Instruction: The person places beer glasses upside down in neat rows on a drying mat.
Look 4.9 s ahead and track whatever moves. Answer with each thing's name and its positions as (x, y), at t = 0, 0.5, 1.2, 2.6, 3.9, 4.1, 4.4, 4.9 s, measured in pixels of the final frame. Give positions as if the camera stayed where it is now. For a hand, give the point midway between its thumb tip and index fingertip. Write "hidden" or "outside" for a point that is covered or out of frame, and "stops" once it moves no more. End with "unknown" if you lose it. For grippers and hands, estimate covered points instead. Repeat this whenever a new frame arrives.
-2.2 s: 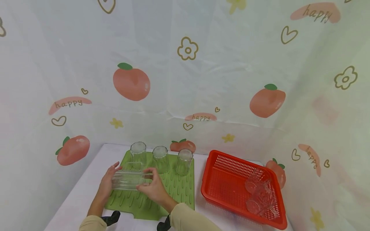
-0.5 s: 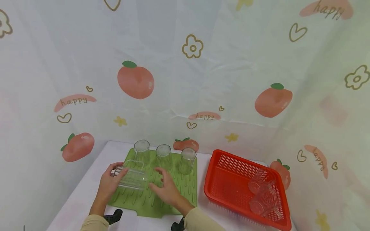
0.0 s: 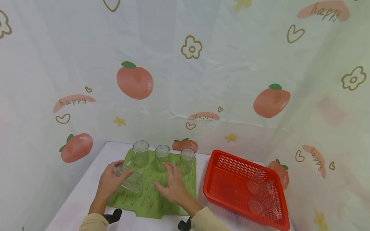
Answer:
left hand: (124, 167) (128, 168) (134, 171) (122, 165) (123, 190) stops
right hand: (156, 174) (160, 175) (168, 173) (183, 168) (206, 164) (208, 164) (213, 164) (224, 165)

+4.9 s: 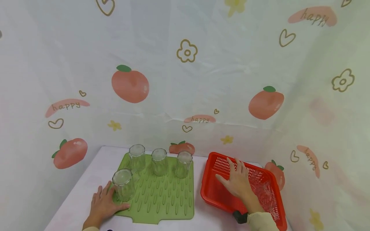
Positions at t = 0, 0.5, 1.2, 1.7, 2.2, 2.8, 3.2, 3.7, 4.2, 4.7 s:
clear glass beer mug: (265, 200) (265, 200) (265, 200) (265, 200) (257, 206) (258, 206) (260, 204) (255, 198) (246, 193) (239, 189)
right hand: (221, 167) (235, 172) (249, 179) (253, 186) (256, 193) (260, 194) (260, 191) (255, 186) (248, 181) (240, 178)

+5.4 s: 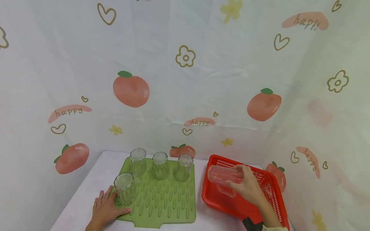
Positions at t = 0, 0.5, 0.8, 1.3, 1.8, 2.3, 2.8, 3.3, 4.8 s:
clear glass beer mug: (225, 176) (217, 176) (210, 175) (200, 174) (190, 177) (183, 180) (180, 181) (175, 184) (168, 185)
right hand: (229, 176) (221, 178) (216, 177) (209, 174) (199, 175) (192, 178) (188, 179) (183, 181) (176, 181)

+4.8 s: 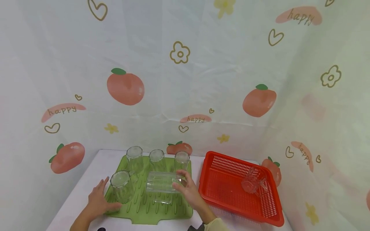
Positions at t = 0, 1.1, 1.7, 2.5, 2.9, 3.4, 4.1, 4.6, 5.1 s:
clear glass beer mug: (165, 182) (162, 184) (159, 183) (156, 184) (156, 186) (157, 186) (155, 183) stops
left hand: (111, 192) (125, 170) (144, 171) (148, 174) (151, 178) (153, 177) (156, 178) (159, 180) (160, 182)
right hand: (173, 179) (170, 179) (167, 179) (164, 181) (163, 184) (163, 186) (175, 178) (179, 177) (187, 177)

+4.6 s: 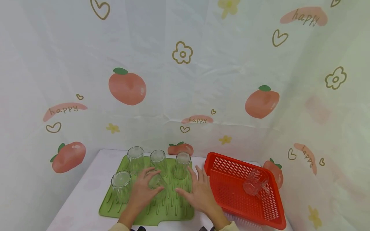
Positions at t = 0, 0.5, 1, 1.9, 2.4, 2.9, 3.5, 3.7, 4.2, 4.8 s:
left hand: (160, 181) (161, 183) (162, 183) (159, 177) (146, 170) (130, 169) (119, 179) (118, 183) (115, 190) (116, 196)
right hand: (181, 178) (188, 178) (193, 178) (199, 174) (208, 172) (219, 169) (231, 167) (235, 167) (243, 169) (246, 170)

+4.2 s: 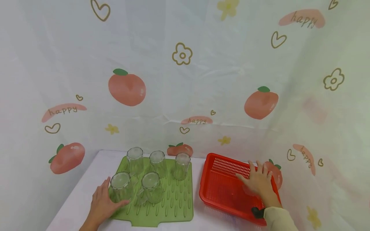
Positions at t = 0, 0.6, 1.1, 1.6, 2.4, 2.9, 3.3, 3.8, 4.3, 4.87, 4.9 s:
clear glass beer mug: (250, 189) (250, 189) (251, 185) (252, 184) (248, 183) (244, 178) (237, 172) (230, 166) (220, 164) (208, 165) (207, 165)
left hand: (115, 191) (115, 197) (116, 198) stops
right hand: (242, 170) (246, 171) (247, 173) (251, 176) (248, 176) (244, 174) (237, 168) (229, 163) (221, 163) (214, 162) (213, 162)

